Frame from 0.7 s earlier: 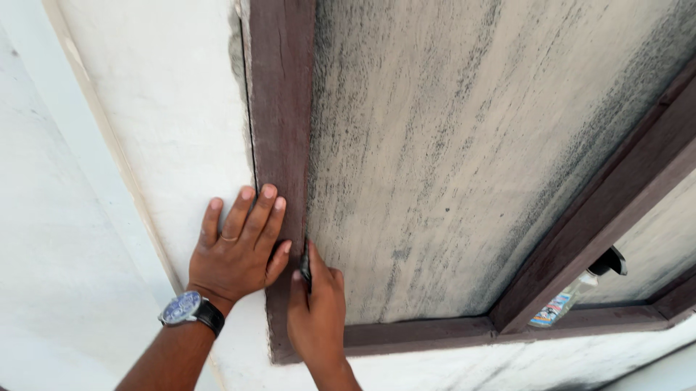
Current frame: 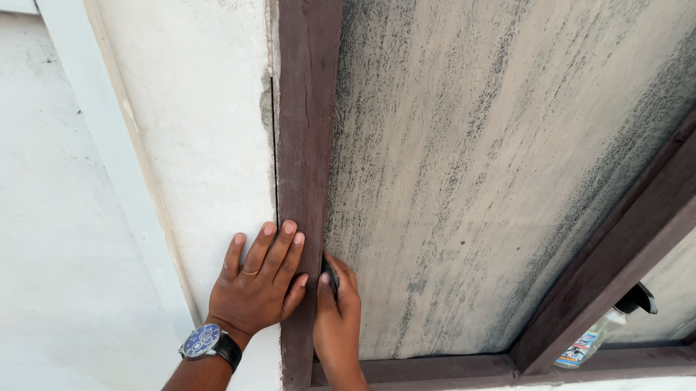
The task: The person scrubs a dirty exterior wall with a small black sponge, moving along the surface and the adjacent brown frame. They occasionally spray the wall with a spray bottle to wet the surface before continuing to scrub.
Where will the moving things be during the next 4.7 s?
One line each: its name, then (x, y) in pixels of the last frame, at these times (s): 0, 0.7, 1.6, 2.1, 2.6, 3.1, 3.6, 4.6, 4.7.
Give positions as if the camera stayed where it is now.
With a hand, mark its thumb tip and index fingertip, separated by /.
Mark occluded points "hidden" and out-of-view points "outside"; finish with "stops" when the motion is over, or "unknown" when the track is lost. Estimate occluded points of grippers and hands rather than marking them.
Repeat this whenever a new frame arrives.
small black sponge: (329, 276) (331, 289) (335, 260) (328, 238) (327, 243) (328, 239) (332, 199) (347, 29) outside
left hand: (305, 275)/(298, 233) (305, 276)/(300, 235) (305, 280)/(302, 238) (305, 278)/(301, 237) (305, 279)/(299, 233) (294, 198)/(258, 18) (287, 205)/(269, 13) (283, 200)/(277, 21) (281, 201)/(277, 23)
right hand: (327, 274)/(322, 255) (328, 281)/(322, 264) (332, 257)/(328, 239) (316, 241)/(330, 213) (300, 232)/(332, 208) (298, 231)/(325, 200) (313, 198)/(337, 163) (353, 43)/(348, 26) outside

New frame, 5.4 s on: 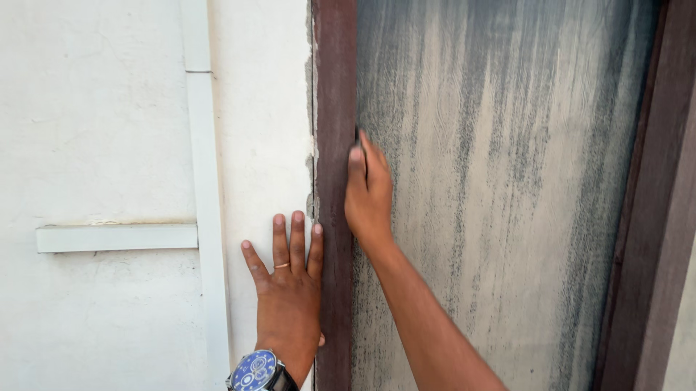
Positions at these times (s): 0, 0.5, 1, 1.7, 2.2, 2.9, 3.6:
small black sponge: (360, 150) (357, 155) (360, 134) (355, 164) (361, 286) hidden hidden
left hand: (320, 344)/(314, 231) (320, 343)/(312, 230) (320, 346)/(313, 230) (318, 344)/(312, 229) (310, 328)/(311, 227) (322, 332)/(309, 215) (256, 321)/(244, 222)
right hand: (357, 155)/(357, 140) (357, 158)/(356, 145) (366, 127)/(360, 118) (337, 159)/(357, 142) (350, 286)/(356, 262) outside outside

